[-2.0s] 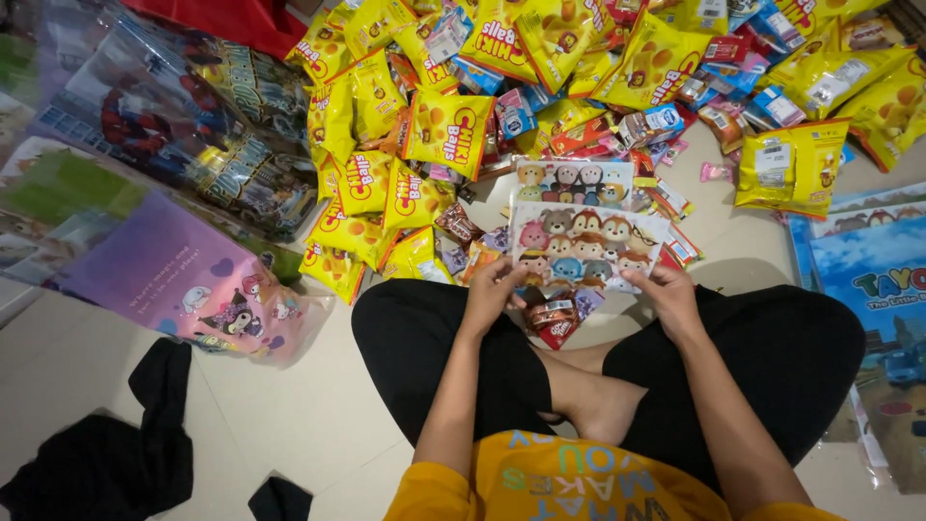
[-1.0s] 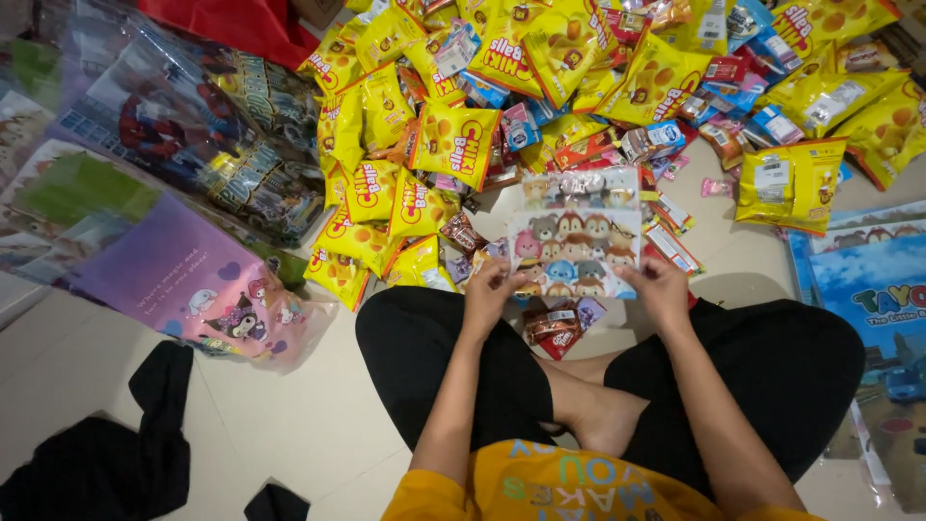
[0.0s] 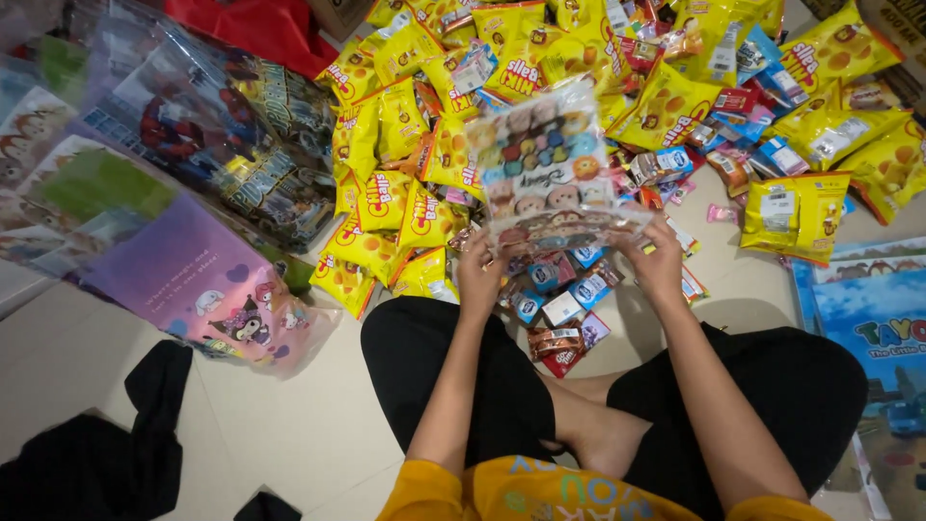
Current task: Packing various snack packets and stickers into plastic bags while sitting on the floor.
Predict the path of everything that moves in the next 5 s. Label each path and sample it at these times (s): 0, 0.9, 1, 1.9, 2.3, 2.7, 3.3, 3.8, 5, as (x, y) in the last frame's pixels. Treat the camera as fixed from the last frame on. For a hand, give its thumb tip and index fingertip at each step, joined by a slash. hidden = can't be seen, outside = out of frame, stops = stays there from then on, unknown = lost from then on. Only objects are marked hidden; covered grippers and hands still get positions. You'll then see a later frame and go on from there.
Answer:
Disney Tsum Tsum plastic bag: (547, 174) (530, 210) (530, 206) (535, 206) (534, 213) (542, 213) (547, 207) (535, 202) (520, 200)
small blue milk carton: (590, 288) (590, 288) (590, 288) (590, 288) (593, 289) (636, 285) (529, 257) (527, 267) (526, 249)
orange snack bar: hidden (651, 201) (651, 201) (651, 201) (651, 201) (651, 201) (651, 201) (651, 201) (662, 217)
left hand: (513, 249)/(507, 242) (518, 247)/(525, 240) (533, 249)/(535, 245) (505, 259)/(490, 266) (505, 276)/(509, 248) (505, 280)/(506, 240) (514, 291)/(515, 248) (501, 270)/(508, 240) (495, 270)/(508, 228)
right hand: (605, 238)/(614, 225) (579, 256)/(586, 239) (578, 258)/(584, 236) (591, 246)/(597, 220) (592, 306)/(588, 276) (626, 294)/(636, 278) (532, 283)/(529, 241) (544, 257)/(543, 250) (665, 227)/(677, 232)

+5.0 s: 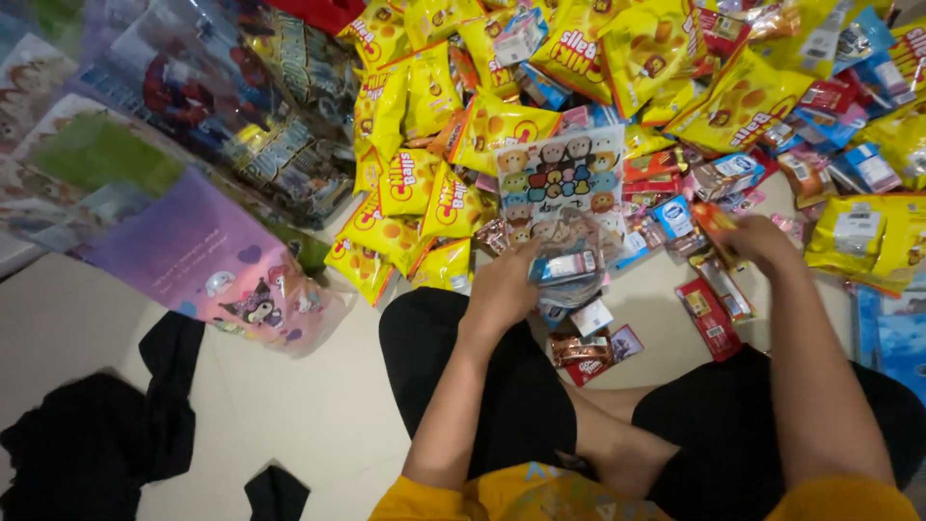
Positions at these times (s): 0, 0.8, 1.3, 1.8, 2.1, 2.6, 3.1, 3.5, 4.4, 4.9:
orange snack bar: (713, 227) (549, 257) (548, 262) (567, 262) (570, 265) (569, 266) hidden hidden hidden hidden
red snack packet: (708, 318) (708, 318) (708, 318) (700, 315) (688, 303) (700, 260) (555, 249) (552, 255) (570, 275) (574, 275)
left hand: (526, 283)/(544, 237) (531, 293)/(535, 246) (533, 297)/(537, 243) (539, 295)/(542, 239) (540, 295)/(540, 239) (538, 296)/(541, 241) (536, 293)/(538, 239) (543, 287)/(541, 236) (547, 296)/(549, 246) (540, 280)/(560, 231)
right hand: (716, 239)/(727, 245) (567, 242)/(570, 242) (561, 252)/(554, 241) (696, 316)/(708, 295) (692, 326)/(707, 303) (694, 270)/(714, 260) (576, 240)/(571, 232) (567, 247)/(569, 237) (610, 265)/(591, 256) (647, 283)/(617, 245)

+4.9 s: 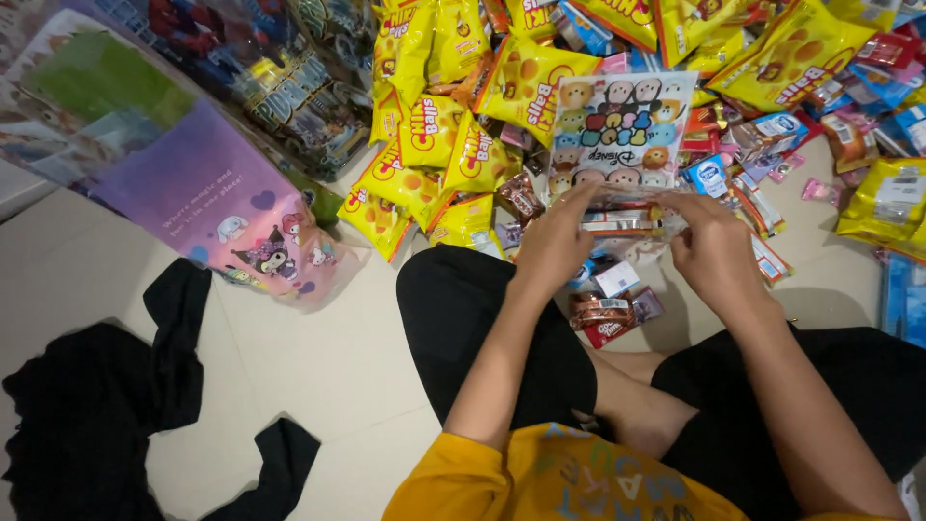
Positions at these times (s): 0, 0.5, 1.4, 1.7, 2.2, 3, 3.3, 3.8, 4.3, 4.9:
Disney Tsum Tsum plastic bag: (619, 156) (616, 152) (630, 159) (643, 146) (653, 148) (659, 150) (656, 151) (643, 159) (634, 154) (644, 158)
brown chocolate snack packet: (519, 198) (519, 198) (509, 174) (638, 207) (632, 208) (639, 201) (630, 203) (617, 208) (608, 204) (634, 217)
small wrapped candies: hidden hidden hidden hidden hidden (821, 196) (902, 224) (918, 199) (861, 180) (753, 203)
yellow snack packet with white label: (888, 205) (888, 205) (888, 205) (888, 205) (888, 205) (888, 205) outside outside stops
left hand: (576, 232)/(600, 179) (569, 235)/(593, 184) (521, 185)/(499, 170) (640, 202)/(656, 182) (585, 186)/(580, 185) (581, 208)/(598, 176) (581, 208)/(592, 181) (573, 213)/(581, 185) (568, 215)/(572, 189) (588, 219)/(599, 186)
right hand: (689, 237)/(661, 196) (684, 234)/(660, 189) (658, 230)/(643, 184) (661, 241)/(666, 187) (668, 245)/(677, 181) (810, 208)/(820, 189) outside (894, 232)/(909, 196) (841, 222)/(857, 194) (764, 193)/(739, 175)

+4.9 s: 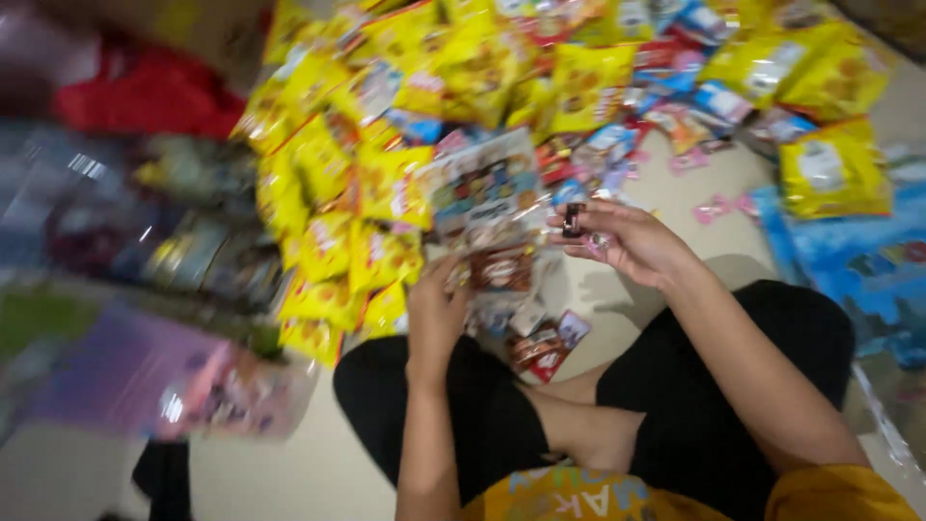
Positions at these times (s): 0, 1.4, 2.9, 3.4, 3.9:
Disney Tsum Tsum plastic bag: (488, 217) (487, 213) (487, 197) stops
brown chocolate snack packet: (499, 269) (500, 249) hidden hidden hidden
yellow Chiki Balls packet: (391, 185) (391, 185) (481, 243) (505, 241) (495, 239)
left hand: (462, 284)/(462, 252) (389, 255)/(395, 262) (451, 260)/(465, 219) (442, 258)/(424, 221) (446, 248)/(447, 241)
right hand: (579, 218)/(560, 208) (555, 250)/(533, 230) (545, 273)/(533, 235) (534, 274)/(541, 243) (524, 278)/(531, 252)

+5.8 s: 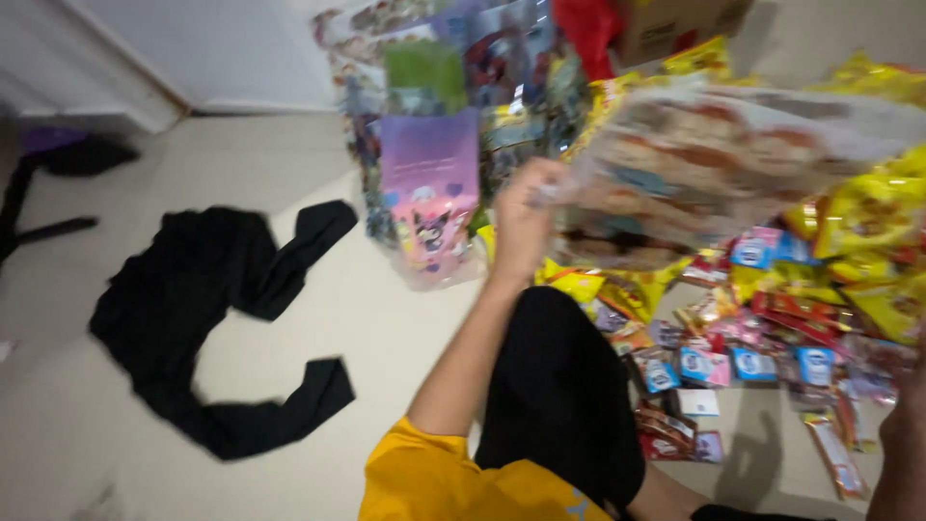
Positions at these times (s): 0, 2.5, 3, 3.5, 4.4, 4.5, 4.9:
Disney Tsum Tsum plastic bag: (709, 174) hidden hidden hidden (377, 202) stops
blue Tayo plastic bag: outside outside outside outside (871, 431) (877, 428) (864, 394)
right hand: (900, 342)/(922, 313) outside outside outside (793, 466)/(794, 455) (807, 479)/(786, 429) (776, 489)/(772, 442)

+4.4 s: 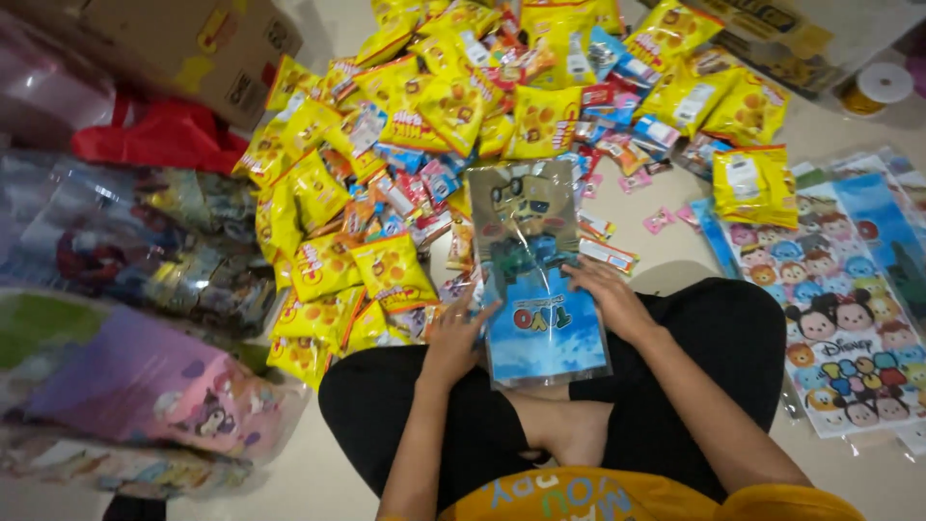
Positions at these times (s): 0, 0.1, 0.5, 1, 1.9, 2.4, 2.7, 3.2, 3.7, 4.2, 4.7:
blue Tayo plastic bag: (535, 272) (535, 269) (526, 249) (522, 239) (509, 237) (504, 238) (503, 225) (496, 214) (494, 214) (507, 214) (506, 208)
small blue milk carton: hidden hidden (389, 194) (389, 194) (389, 194) (389, 194) (389, 194) (385, 192) (409, 190) (524, 248) (506, 251)
left hand: (479, 350)/(500, 301) (484, 325)/(512, 307) (479, 308)/(489, 304) (486, 304)/(479, 295) (489, 290)/(480, 299) (478, 295)/(492, 274) (476, 289)/(487, 246) (429, 225)/(379, 213) (417, 198)/(399, 194) (507, 265)/(515, 233) (481, 247)/(487, 222)
right hand: (578, 298)/(571, 291) (594, 294)/(554, 279) (593, 315)/(563, 291) (564, 287)/(573, 279) (548, 294)/(558, 280) (547, 282)/(544, 277) (563, 274)/(537, 246) (535, 251)/(517, 225) (528, 255)/(506, 220) (543, 267)/(526, 221) (532, 259)/(516, 209)

